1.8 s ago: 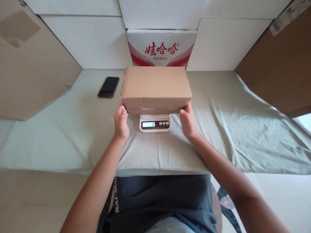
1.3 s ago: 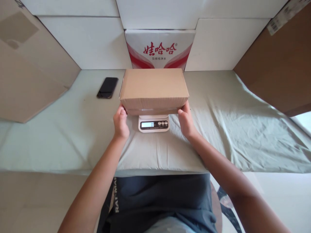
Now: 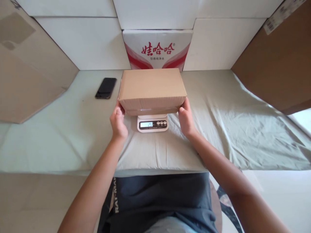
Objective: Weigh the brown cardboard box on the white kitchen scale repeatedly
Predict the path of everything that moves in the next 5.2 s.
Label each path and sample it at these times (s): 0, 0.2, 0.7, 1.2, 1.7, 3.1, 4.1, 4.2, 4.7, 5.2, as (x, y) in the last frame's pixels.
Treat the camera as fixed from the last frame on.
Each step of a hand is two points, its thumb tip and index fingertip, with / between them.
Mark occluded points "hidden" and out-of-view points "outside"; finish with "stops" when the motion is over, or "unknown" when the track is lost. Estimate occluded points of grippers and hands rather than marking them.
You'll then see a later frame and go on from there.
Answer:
left hand: (117, 109)/(124, 98) (110, 109)/(114, 95) (108, 105)/(115, 93) (111, 104)/(121, 94) (111, 105)/(119, 95) (115, 104)/(126, 101) (111, 103)/(123, 98) stops
right hand: (180, 107)/(178, 90) (186, 104)/(185, 89) (187, 101)/(183, 91) (186, 101)/(180, 91) (184, 101)/(179, 94) (182, 97)/(177, 93) (191, 98)/(181, 90) (191, 98)/(181, 89) (190, 100)/(179, 88) (189, 101)/(179, 89)

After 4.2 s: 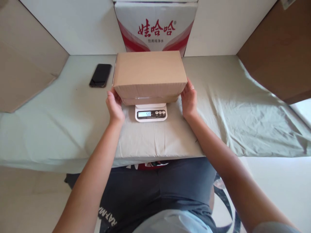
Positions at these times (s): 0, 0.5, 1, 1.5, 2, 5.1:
small brown cardboard box: (150, 78) (150, 78) (150, 78) (150, 78) (150, 78) (151, 62)
left hand: (106, 90)/(119, 85) (106, 92)/(121, 85) (106, 92)/(121, 86) (108, 91)/(123, 87) (109, 92)/(122, 86) (121, 67)/(132, 68)

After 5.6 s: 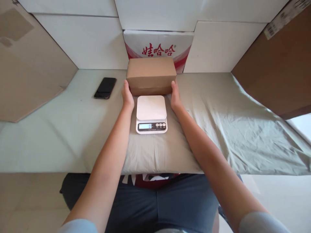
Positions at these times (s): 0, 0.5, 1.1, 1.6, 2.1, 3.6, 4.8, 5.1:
small brown cardboard box: (151, 76) (150, 88) (152, 93) stops
left hand: (123, 77)/(132, 79) (112, 103)/(125, 94) (116, 108)/(127, 99) (117, 107)/(128, 99) (116, 107)/(128, 99) (94, 107)/(112, 93) (100, 106)/(119, 93) (98, 107)/(119, 93)
right hand: (174, 78)/(167, 75) (186, 105)/(178, 88) (184, 108)/(176, 93) (185, 107)/(177, 93) (184, 107)/(176, 95) (191, 100)/(182, 94) stops

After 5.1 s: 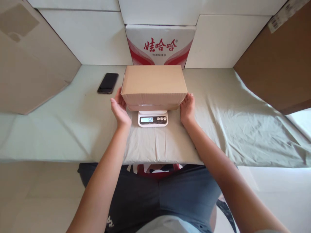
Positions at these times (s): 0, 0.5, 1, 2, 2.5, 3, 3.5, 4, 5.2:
left hand: (102, 101)/(122, 87) (109, 97)/(122, 87) (107, 97)/(121, 87) (110, 99)/(121, 88) (111, 100)/(122, 88) unknown

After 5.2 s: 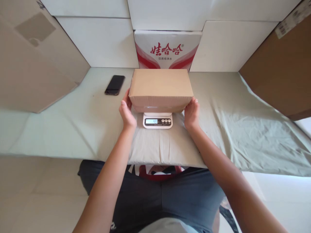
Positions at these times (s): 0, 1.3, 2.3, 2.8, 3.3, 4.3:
left hand: (119, 101)/(130, 89) (121, 101)/(131, 91) (123, 100)/(134, 91) (123, 101)/(137, 94) stops

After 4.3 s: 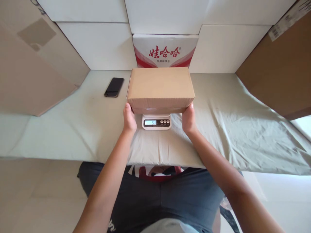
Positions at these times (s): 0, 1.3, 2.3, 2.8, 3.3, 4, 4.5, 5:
small brown cardboard box: (161, 91) (158, 77) (158, 77) (158, 77) (158, 70) (159, 90) (159, 92) (159, 93)
left hand: (123, 102)/(137, 96) (133, 79)/(141, 80) (131, 79)/(138, 78) (133, 80)/(140, 80) (129, 77)/(138, 76) (125, 108)/(135, 99) stops
right hand: (191, 102)/(181, 92) (181, 79)/(174, 78) (183, 79)/(176, 74) (181, 80)/(174, 77) (185, 73)/(178, 68) (192, 101)/(182, 88) (190, 103)/(181, 90) (189, 101)/(180, 91)

